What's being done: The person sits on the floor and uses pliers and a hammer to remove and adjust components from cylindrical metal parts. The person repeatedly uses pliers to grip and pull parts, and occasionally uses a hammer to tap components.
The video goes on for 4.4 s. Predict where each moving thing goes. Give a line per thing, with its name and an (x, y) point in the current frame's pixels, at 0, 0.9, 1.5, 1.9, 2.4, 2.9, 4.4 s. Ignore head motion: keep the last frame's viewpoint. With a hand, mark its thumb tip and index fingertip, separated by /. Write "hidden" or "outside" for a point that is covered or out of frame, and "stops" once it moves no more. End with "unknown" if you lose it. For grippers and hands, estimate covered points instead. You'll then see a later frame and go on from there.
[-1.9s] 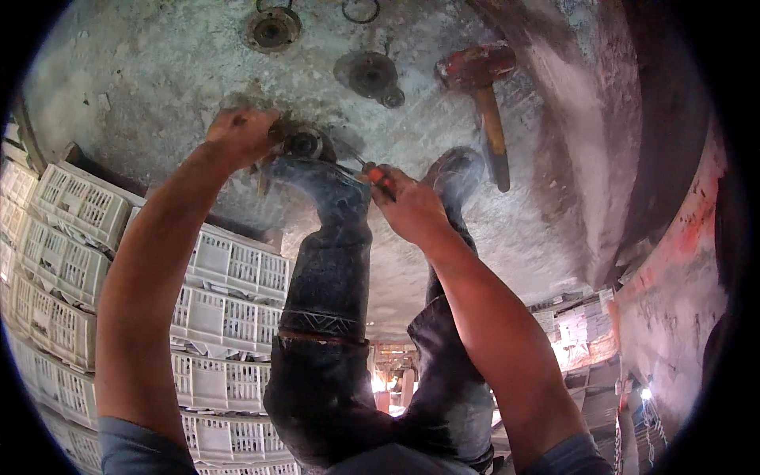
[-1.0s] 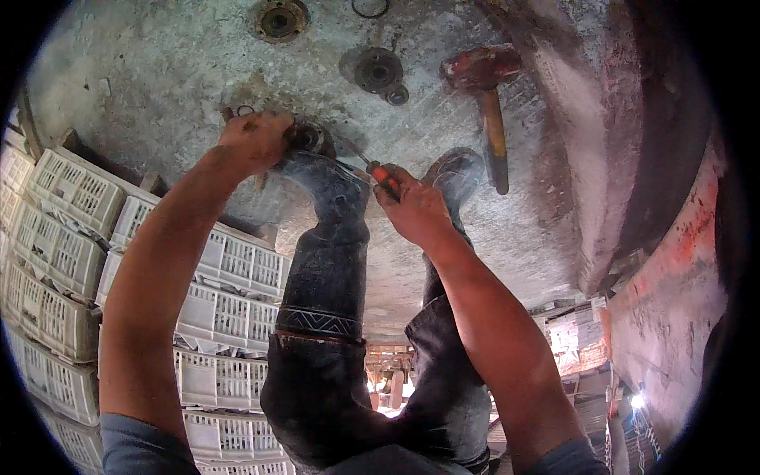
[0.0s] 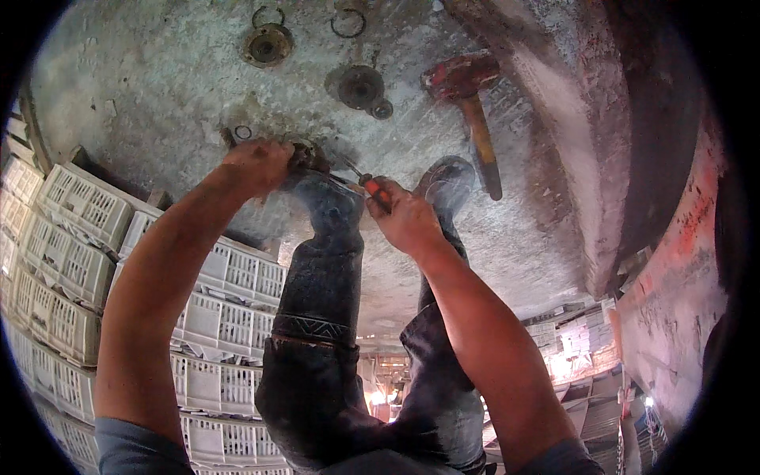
red and black screwdriver: (370, 186) (361, 180) (361, 173) (362, 175) (374, 169) (362, 190) (362, 190)
metal pliers: (297, 153) (311, 158) (294, 143) (284, 134) (239, 241) (252, 190) (341, 148)
left hand: (278, 165)/(278, 159) (294, 160)/(289, 153) (287, 133)/(280, 130) (275, 135)/(268, 129) (249, 242)/(248, 236) (258, 198)/(253, 188) (318, 162)/(284, 131)
right hand: (370, 203)/(378, 185) (360, 196)/(369, 178) (364, 195)/(372, 178) (365, 193)/(372, 175) (394, 197)/(391, 158) (334, 160)/(299, 138) (354, 165)/(349, 142)

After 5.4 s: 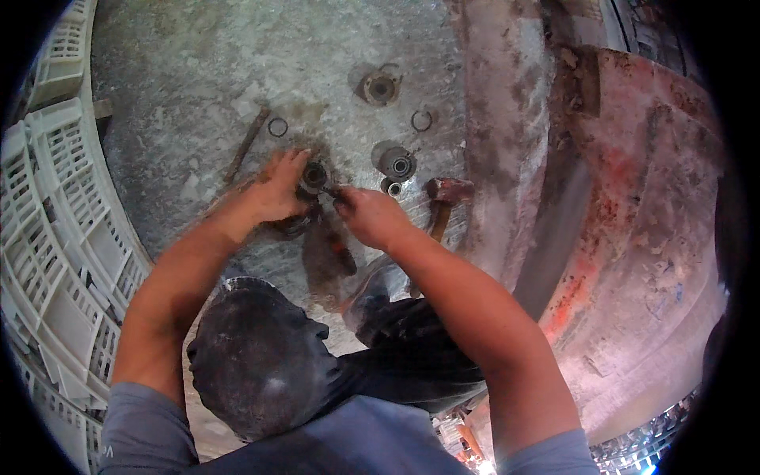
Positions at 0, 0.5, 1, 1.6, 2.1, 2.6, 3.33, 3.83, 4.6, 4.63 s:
left hand: (306, 207)/(304, 152) (304, 201)/(300, 156) (300, 200)/(297, 157) (302, 202)/(299, 157) (304, 206)/(296, 160) (306, 206)/(298, 160) (306, 207)/(298, 162) (304, 209)/(298, 165) (302, 203)/(290, 160) (305, 203)/(293, 159)
right hand: (339, 205)/(340, 197) (332, 208)/(332, 196) (335, 204)/(337, 195) (330, 205)/(335, 198) (332, 208)/(337, 200) (330, 202)/(335, 196) (329, 208)/(336, 203) (330, 204)/(333, 206) (324, 192)/(329, 190) (325, 191)/(328, 188)

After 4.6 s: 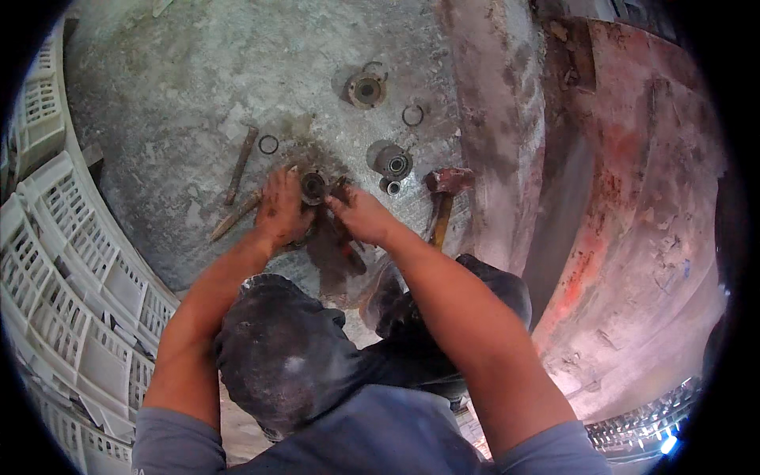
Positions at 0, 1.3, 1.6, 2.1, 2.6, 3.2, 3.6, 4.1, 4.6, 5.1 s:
metal pliers: (336, 192) (329, 198) (320, 194) (337, 195) (332, 190) (331, 198) (325, 198) (337, 196) (329, 187) (336, 189)
right hand: (327, 199)/(330, 193) (317, 203)/(326, 203) (309, 199)/(317, 201) (326, 198)/(331, 195) (323, 199)/(327, 190) (319, 201)/(328, 199) (312, 200)/(325, 199) (328, 200)/(335, 196) (320, 199)/(329, 191) (327, 199)/(337, 196)

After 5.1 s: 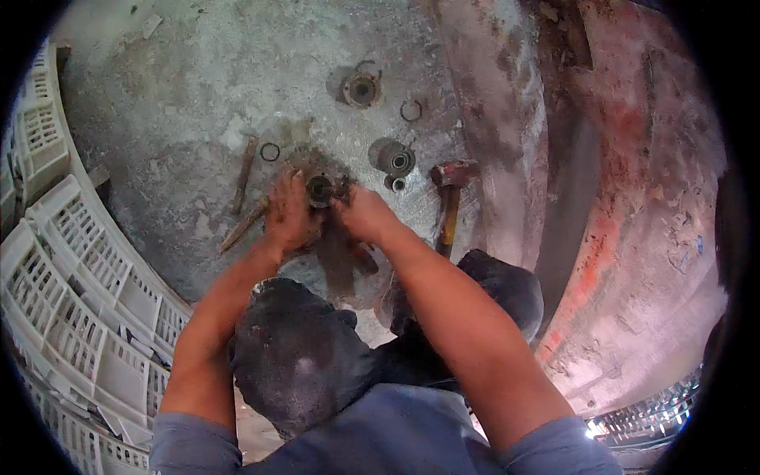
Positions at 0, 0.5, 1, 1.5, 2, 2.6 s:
metal pliers: (341, 192) (334, 192) (334, 197) (332, 204) stops
left hand: (316, 216)/(299, 176) (318, 216)/(299, 173) (314, 215)/(299, 178) (314, 211)/(298, 173) (311, 210)/(297, 169) (336, 207)/(292, 169)
right hand: (332, 203)/(343, 199) (327, 203)/(338, 198) (326, 207)/(337, 204) (324, 206)/(334, 206) (322, 208)/(330, 203) (315, 222)/(313, 211)

